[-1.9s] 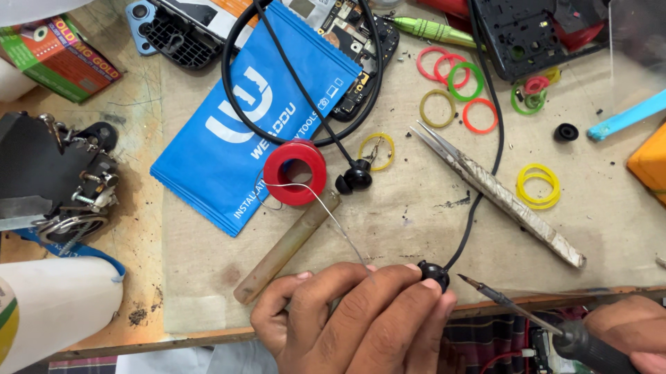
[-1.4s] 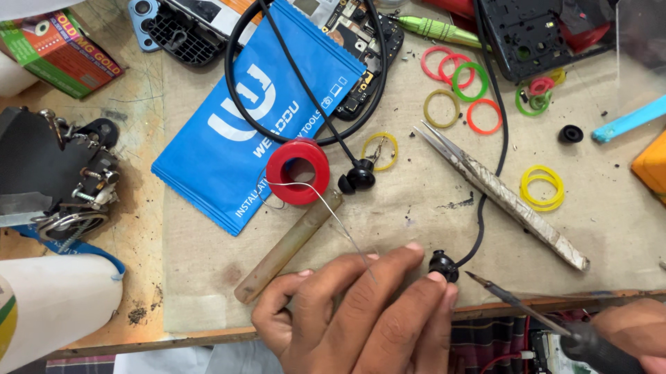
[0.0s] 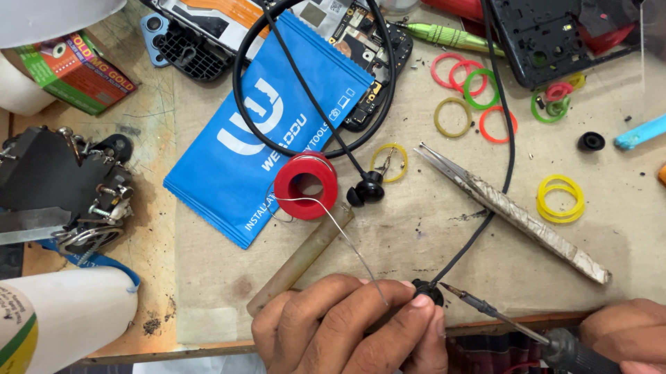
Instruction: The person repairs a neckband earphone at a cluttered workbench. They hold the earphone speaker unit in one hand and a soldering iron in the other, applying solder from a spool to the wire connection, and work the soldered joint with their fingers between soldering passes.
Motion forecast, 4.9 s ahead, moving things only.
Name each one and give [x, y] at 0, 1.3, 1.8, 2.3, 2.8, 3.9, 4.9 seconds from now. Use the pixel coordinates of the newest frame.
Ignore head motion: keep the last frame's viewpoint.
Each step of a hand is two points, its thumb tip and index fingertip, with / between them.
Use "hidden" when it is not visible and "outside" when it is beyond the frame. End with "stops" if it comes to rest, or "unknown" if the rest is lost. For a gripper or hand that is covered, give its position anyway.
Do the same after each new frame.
black-handled soldering iron: [560, 349] [560, 348] [562, 348] [566, 348] [590, 345] [570, 351] [562, 353]
black neckband earphone earbud: [428, 292] [429, 290] [428, 291] [428, 293] [433, 292] [425, 312] [422, 309]
left hand: [436, 304]/[422, 311] [439, 309]/[424, 310] [443, 308]/[419, 316] [441, 308]/[414, 319] [448, 310]/[411, 289] [451, 327]/[409, 329] [447, 327]/[405, 323]
right hand: [626, 360]/[601, 368] [626, 362]/[597, 369] [631, 363]/[601, 367] [634, 362]/[606, 369] [644, 362]/[618, 370] [643, 367]/[615, 373] outside/[606, 372]

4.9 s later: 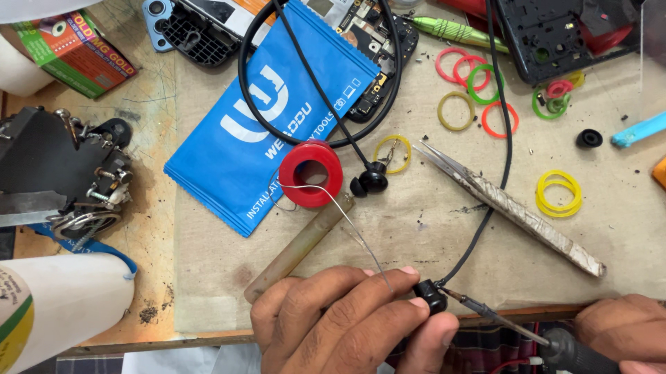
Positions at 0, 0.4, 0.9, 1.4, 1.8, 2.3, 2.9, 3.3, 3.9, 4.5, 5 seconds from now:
black-handled soldering iron: [559, 348] [561, 347] [561, 341] [559, 342] [579, 343] [558, 343] [531, 336] stops
black neckband earphone earbud: [430, 296] [430, 296] [429, 293] [424, 285] [414, 288] [406, 283] stops
left hand: [454, 315]/[413, 308] [452, 315]/[415, 312] [449, 310]/[411, 303] [446, 310]/[424, 295] [443, 308]/[428, 304] [422, 298]/[402, 287] [428, 299]/[405, 291] [430, 304]/[409, 297] [429, 302]/[410, 305] stops
right hand: [631, 367]/[600, 367] [633, 365]/[606, 369] [631, 355]/[598, 367] [629, 355]/[597, 365] [652, 352]/[619, 373] [623, 354]/[597, 364] [598, 349]/[576, 353] [591, 352]/[578, 352] stops

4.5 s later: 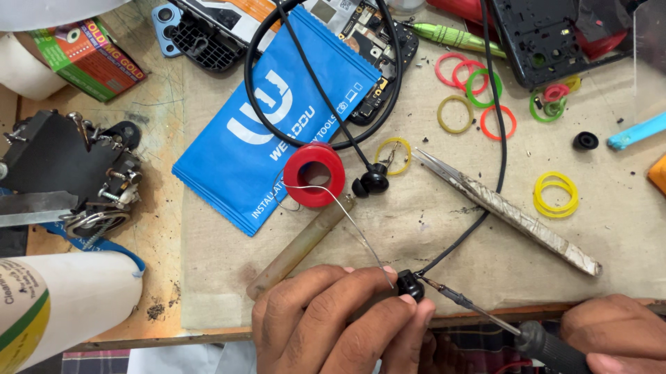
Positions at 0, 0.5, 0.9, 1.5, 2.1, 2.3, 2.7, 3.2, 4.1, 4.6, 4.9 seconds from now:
black-handled soldering iron: [532, 339] [533, 341] [570, 343] [549, 339] [520, 332] [511, 325] [508, 323] [557, 308] [537, 308] stops
black neckband earphone earbud: [410, 286] [409, 285] [408, 281] [409, 278] [393, 267] [395, 268] [395, 269] [397, 272] [400, 277] stops
left hand: [429, 301]/[407, 310] [427, 302]/[406, 305] [434, 299]/[407, 290] [428, 297]/[406, 278] [396, 282]/[382, 263] [399, 283]/[384, 265] [400, 285]/[386, 270] [396, 288]/[389, 272] [400, 295]/[397, 276] stops
right hand: [592, 352]/[586, 348] [591, 356]/[583, 351] [641, 356]/[614, 366] [619, 356]/[593, 359] [589, 369]/[590, 345] [583, 372]/[580, 340] outside/[574, 339] [629, 356]/[616, 311] [617, 345]/[612, 302] [616, 345]/[605, 305] [609, 342]/[604, 307]

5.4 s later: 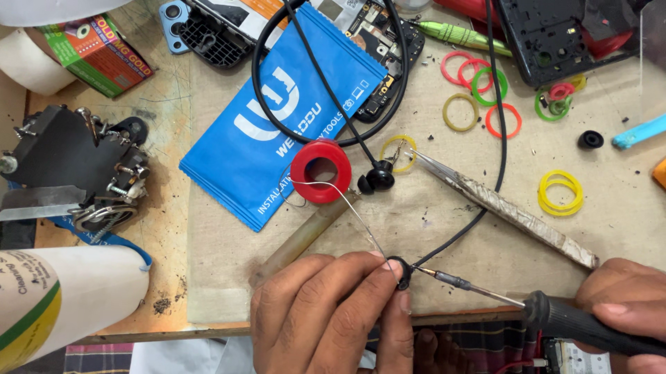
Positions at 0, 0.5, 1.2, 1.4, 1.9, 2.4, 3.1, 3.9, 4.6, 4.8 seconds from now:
black-handled soldering iron: [537, 309] [533, 310] [527, 316] [528, 320] [529, 322] [531, 322] [527, 321] [524, 325] [526, 325] [545, 329]
right hand: [629, 353]/[612, 303] [631, 359]/[608, 306] [586, 351]/[600, 316] [585, 349]/[596, 323] [600, 331]/[584, 332] [597, 340]/[597, 334] [578, 359]/[598, 328] [591, 343]/[590, 333] [596, 349]/[594, 332] [614, 335]/[586, 341]

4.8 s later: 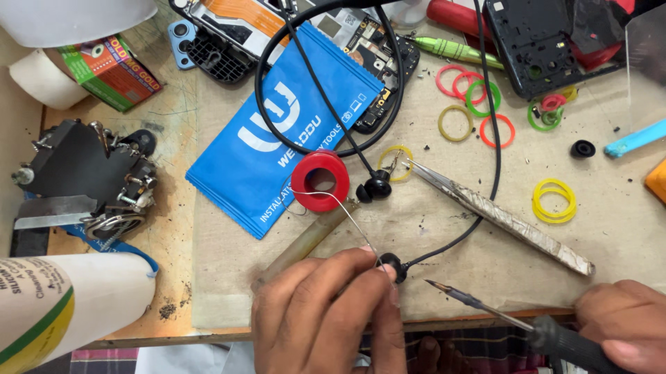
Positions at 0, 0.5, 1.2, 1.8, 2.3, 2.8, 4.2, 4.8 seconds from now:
black-handled soldering iron: [544, 335] [567, 325] [533, 319] [571, 314] [586, 323] [534, 285] [496, 251] [498, 253]
translucent amber glue stick: [306, 243] [306, 243] [306, 243] [323, 242] [299, 320] [243, 318] [261, 290] [269, 281]
left hand: [389, 286]/[381, 270] [411, 286]/[390, 245] [405, 285]/[388, 246] [325, 269]/[304, 234] [287, 329]/[283, 290] [243, 330]/[225, 301] [264, 307]/[252, 274] [272, 294]/[259, 262]
right hand: [613, 341]/[585, 347] [635, 359]/[633, 331] [603, 348]/[601, 333] [603, 327]/[591, 299] [610, 330]/[595, 289] [612, 305]/[593, 257] [563, 286]/[548, 245] [576, 281]/[561, 244]

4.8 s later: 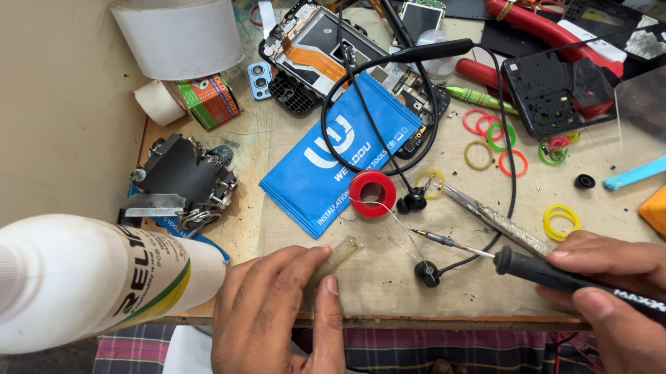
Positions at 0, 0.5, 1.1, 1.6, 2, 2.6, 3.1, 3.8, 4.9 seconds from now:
black-handled soldering iron: [515, 264] [572, 317] [558, 250] [501, 252] [499, 253] [496, 251] [533, 246] [619, 282] [552, 358]
translucent amber glue stick: [327, 268] [343, 273] [330, 276] [326, 274] [328, 271] [328, 269] [327, 265] [349, 282] [327, 268]
left hand: [327, 280]/[320, 251] [340, 292]/[333, 261] [323, 292]/[317, 261] [324, 286]/[325, 257] [324, 284]/[326, 256] [329, 284]/[326, 252] [374, 266]/[363, 235] [389, 251]/[382, 238] [433, 334]/[390, 271]
right hand: [584, 288]/[570, 257] [627, 313]/[608, 281] [611, 289]/[592, 257] [567, 267]/[548, 242] [560, 270]/[543, 244] [558, 268]/[538, 241] [610, 270]/[586, 242] [652, 313]/[655, 285] outside/[613, 350]

